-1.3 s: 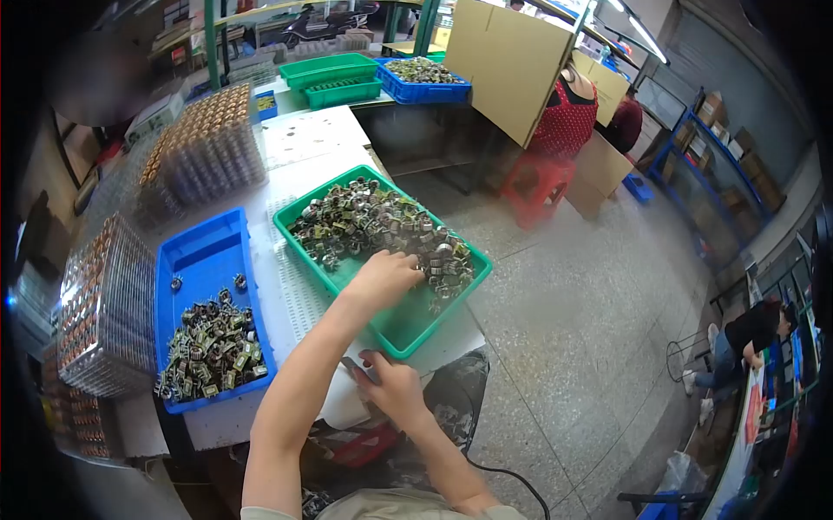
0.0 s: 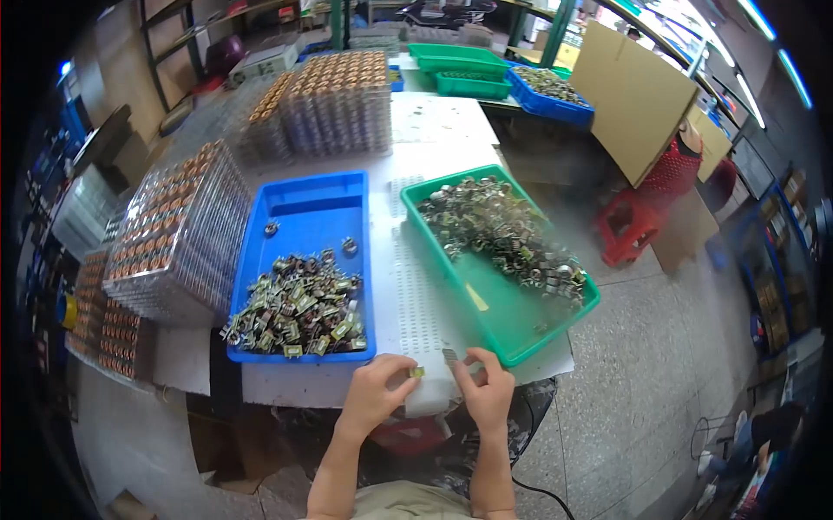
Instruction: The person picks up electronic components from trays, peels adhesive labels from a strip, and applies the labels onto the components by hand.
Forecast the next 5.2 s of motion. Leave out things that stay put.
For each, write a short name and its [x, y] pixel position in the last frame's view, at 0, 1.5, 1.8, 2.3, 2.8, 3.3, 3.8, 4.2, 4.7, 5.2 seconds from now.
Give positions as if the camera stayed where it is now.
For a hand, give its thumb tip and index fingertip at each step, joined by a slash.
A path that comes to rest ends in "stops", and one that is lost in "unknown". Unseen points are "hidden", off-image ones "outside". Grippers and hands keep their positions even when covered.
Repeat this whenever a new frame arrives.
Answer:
flat metal blade: [450, 356] [431, 375] [430, 375] [429, 374] [429, 374] [433, 378] [440, 373] stops
small coil component with yellow base: [416, 372] [410, 369] [411, 369] [413, 369] [414, 369] [416, 372] hidden hidden hidden [383, 395]
left hand: [416, 379]/[411, 363] [410, 377]/[404, 365] [411, 376]/[405, 364] [410, 378]/[407, 368] [411, 378]/[410, 371] [413, 382]/[412, 375] [411, 387]/[413, 376] [411, 389]/[414, 375] [410, 385]/[408, 376] [386, 404]/[379, 397]
right hand: [455, 368]/[467, 354] [439, 379]/[447, 362] [438, 380]/[447, 362] [437, 380]/[447, 364] [439, 381]/[444, 370] [444, 383]/[450, 367] [450, 378]/[455, 367] stops

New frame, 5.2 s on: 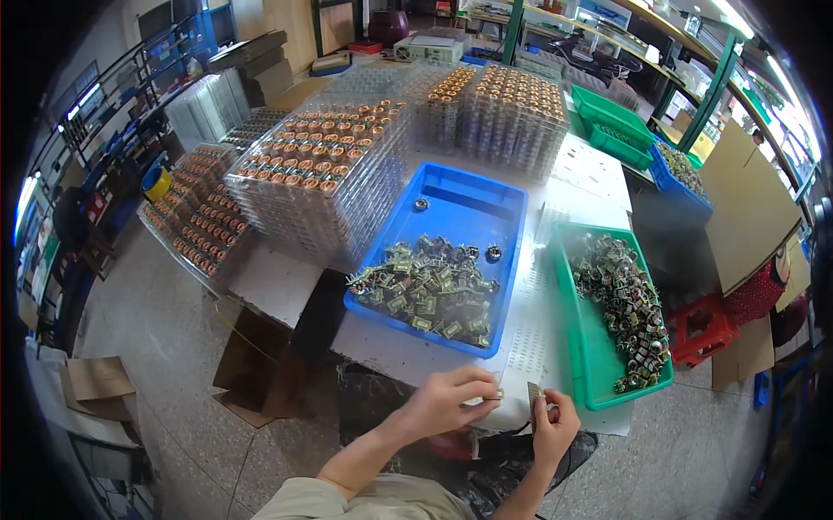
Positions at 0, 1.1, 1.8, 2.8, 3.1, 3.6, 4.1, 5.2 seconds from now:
flat metal blade: [534, 393] [530, 395] [537, 382] [537, 382] [537, 381] [535, 381] [537, 381] [532, 376]
left hand: [493, 403]/[493, 394] [416, 242]/[412, 237] [523, 406]/[527, 395] [521, 399]/[525, 386] [521, 399]/[524, 388] [521, 400]/[525, 387] [524, 401]/[526, 387] [641, 380]/[625, 369]

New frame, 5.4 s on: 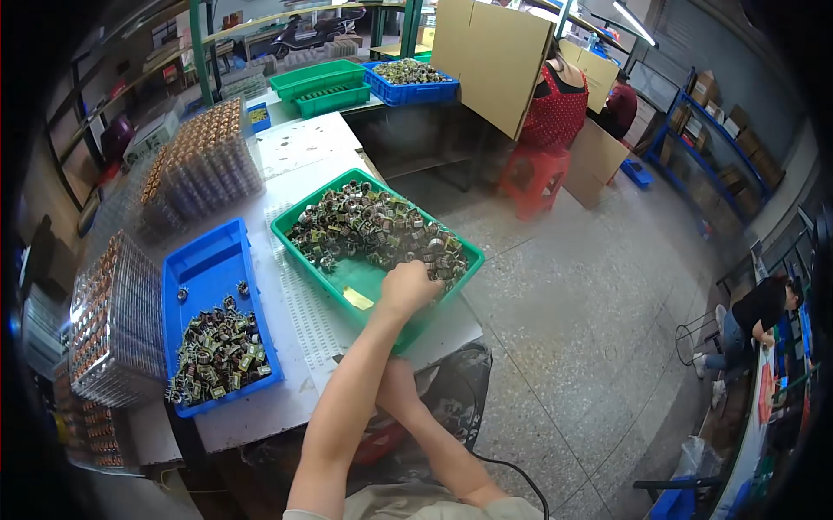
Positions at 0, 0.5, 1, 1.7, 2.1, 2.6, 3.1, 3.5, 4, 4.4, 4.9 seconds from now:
flat metal blade: [338, 359] [342, 360] [346, 356] [343, 373] stops
small coil component with yellow base: hidden [438, 277] [323, 374] stops
left hand: [439, 284]/[420, 287] [442, 283]/[428, 279] [324, 383]/[316, 370] [316, 386]/[306, 373] [316, 384]/[305, 372] [315, 383]/[306, 376] stops
right hand: [357, 373]/[365, 365] [356, 369]/[363, 362] [353, 358]/[358, 346] [351, 377]/[354, 364] stops

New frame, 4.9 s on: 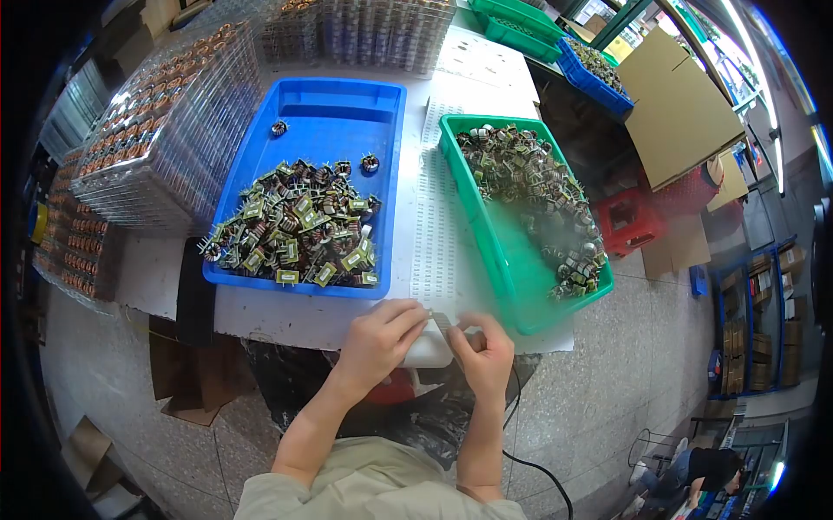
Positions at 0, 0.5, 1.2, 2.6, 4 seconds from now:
flat metal blade: [441, 322] [443, 325] [443, 324] [456, 317] [448, 286]
left hand: [422, 325]/[421, 314] [421, 326]/[422, 315] [422, 326]/[423, 316] [357, 274]/[355, 259] [422, 179]/[412, 161]
right hand: [450, 332]/[460, 319] [456, 330]/[469, 318] [449, 334]/[458, 321] [460, 328]/[468, 319] [456, 299]/[463, 276]

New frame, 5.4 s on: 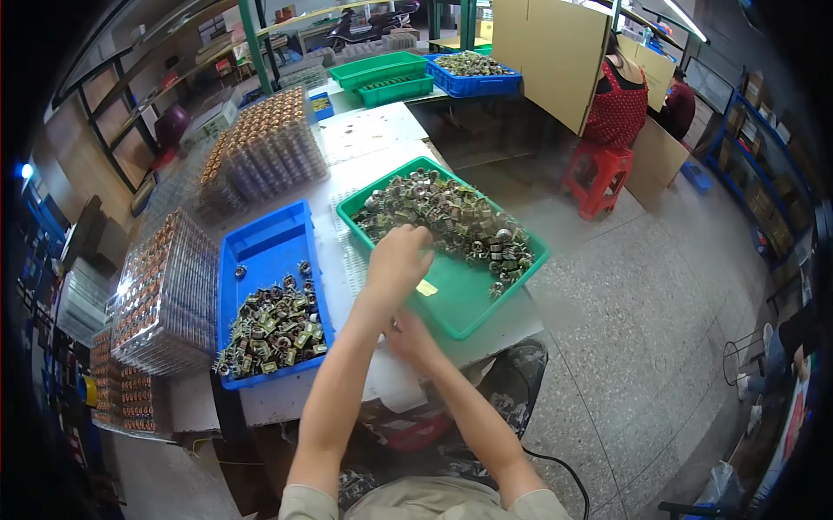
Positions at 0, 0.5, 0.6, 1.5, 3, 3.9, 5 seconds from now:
left hand: [429, 252]/[423, 244] [456, 214]/[453, 204] [456, 216]/[451, 207] [387, 326]/[395, 301] [375, 365]/[371, 360] stops
right hand: [380, 318]/[377, 296] [384, 315]/[381, 299] [377, 318]/[375, 300] [384, 321]/[383, 299] [403, 348]/[399, 334] [400, 349]/[401, 339] [407, 347]/[409, 337]

